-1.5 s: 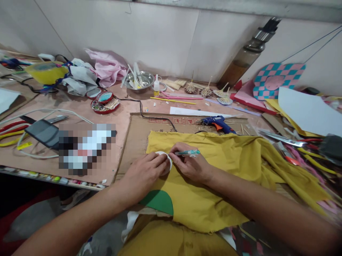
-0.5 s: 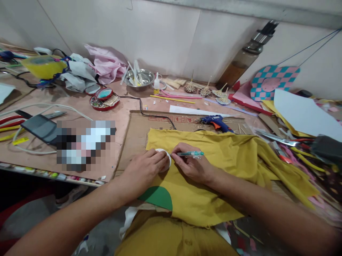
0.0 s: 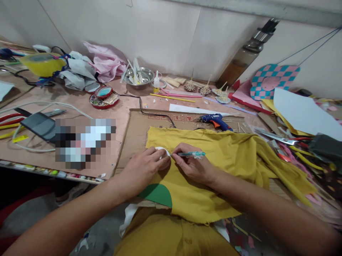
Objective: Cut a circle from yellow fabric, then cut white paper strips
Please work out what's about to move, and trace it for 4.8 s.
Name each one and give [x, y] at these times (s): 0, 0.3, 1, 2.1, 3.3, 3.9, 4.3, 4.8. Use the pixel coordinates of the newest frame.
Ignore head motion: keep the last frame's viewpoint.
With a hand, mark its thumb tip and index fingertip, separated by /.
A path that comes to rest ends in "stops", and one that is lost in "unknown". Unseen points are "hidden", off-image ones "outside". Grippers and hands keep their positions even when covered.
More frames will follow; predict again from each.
teal pen: [190, 154] [191, 155] [192, 158] [192, 158] [192, 162] [201, 150] [187, 143] [181, 142]
left hand: [161, 166]/[169, 160] [162, 166]/[169, 161] [162, 167]/[169, 161] [165, 167]/[168, 164] [164, 168]/[168, 165] [173, 194]/[169, 162] [174, 199]/[167, 166] [179, 202]/[170, 165]
right hand: [173, 155]/[175, 160] [173, 157]/[175, 161] [174, 159]/[176, 164] [174, 159]/[176, 164] [173, 165]/[174, 169] [179, 153]/[179, 157] [167, 149]/[167, 152] [163, 147]/[165, 151]

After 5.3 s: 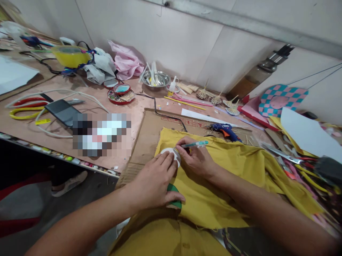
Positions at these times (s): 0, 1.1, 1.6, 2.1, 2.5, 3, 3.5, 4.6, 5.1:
teal pen: [193, 144] [191, 144] [191, 144] [191, 144] [189, 144] [186, 144] [189, 144] [190, 144] [192, 144]
right hand: [177, 148]/[177, 151] [175, 148]/[176, 151] [175, 148]/[176, 151] [174, 148]/[176, 151] [172, 148]/[174, 151] [170, 148]/[169, 151] [172, 148]/[173, 151] [173, 147]/[174, 151] [175, 147]/[176, 151]

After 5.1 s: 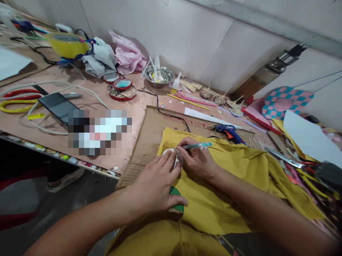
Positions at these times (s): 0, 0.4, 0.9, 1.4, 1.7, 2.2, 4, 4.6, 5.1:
teal pen: [196, 146] [192, 145] [189, 145] [187, 145] [187, 145] [191, 144] [211, 165] [211, 167] [211, 169]
right hand: [178, 148]/[179, 152] [174, 149]/[175, 152] [171, 149]/[171, 152] [169, 151]/[169, 153] [169, 150]/[169, 153] [173, 148]/[174, 151] [191, 165]/[191, 168] [190, 167]/[190, 170] [190, 168]/[190, 173]

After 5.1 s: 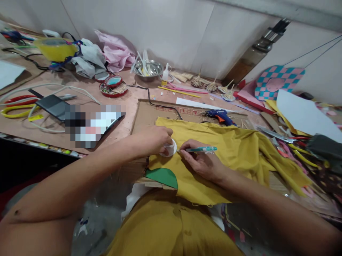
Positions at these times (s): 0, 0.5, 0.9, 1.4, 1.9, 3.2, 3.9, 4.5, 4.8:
teal pen: [199, 149] [198, 151] [195, 152] [191, 154] [194, 153] [190, 153] [191, 154] [200, 149] [200, 149]
right hand: [181, 151]/[181, 155] [180, 154]/[180, 159] [177, 156]/[177, 160] [173, 158]/[173, 162] [174, 156]/[173, 161] [169, 158]/[169, 161] [172, 158]/[173, 162] [179, 154]/[179, 158] [179, 153]/[179, 158]

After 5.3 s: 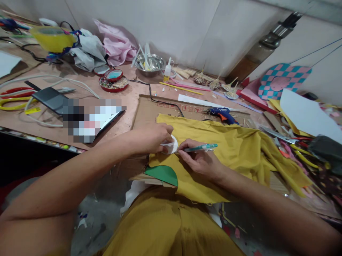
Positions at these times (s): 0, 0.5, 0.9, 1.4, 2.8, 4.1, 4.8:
teal pen: [199, 148] [205, 142] [206, 137] [195, 133] [179, 132] [177, 134] [176, 137]
left hand: [165, 149]/[166, 150] [163, 148]/[169, 147] [173, 166]/[169, 152] [178, 174]/[173, 147] [197, 204]/[177, 154] stops
right hand: [179, 152]/[179, 156] [184, 146]/[185, 151] [183, 138]/[183, 142] [176, 136]/[176, 138] [163, 138]/[161, 139] [160, 140]/[159, 143] [160, 144]/[159, 147]

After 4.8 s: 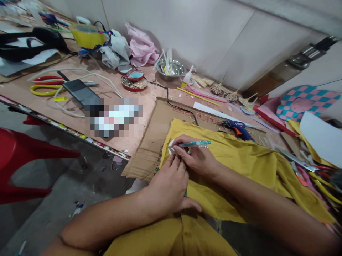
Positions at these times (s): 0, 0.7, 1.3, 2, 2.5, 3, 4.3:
teal pen: [192, 144] [192, 144] [192, 143] [196, 140] [223, 147] [218, 145] [197, 159]
left hand: [202, 213]/[188, 158] [202, 213]/[188, 159] [202, 212]/[188, 159] [203, 216]/[188, 159] [197, 184]/[184, 164] [180, 153]/[184, 156] [172, 146]/[174, 155]
right hand: [174, 148]/[173, 151] [174, 148]/[173, 152] [175, 151]/[174, 154] [176, 147]/[176, 150] [200, 144]/[199, 144] [197, 144]/[197, 145] [178, 158]/[176, 157]

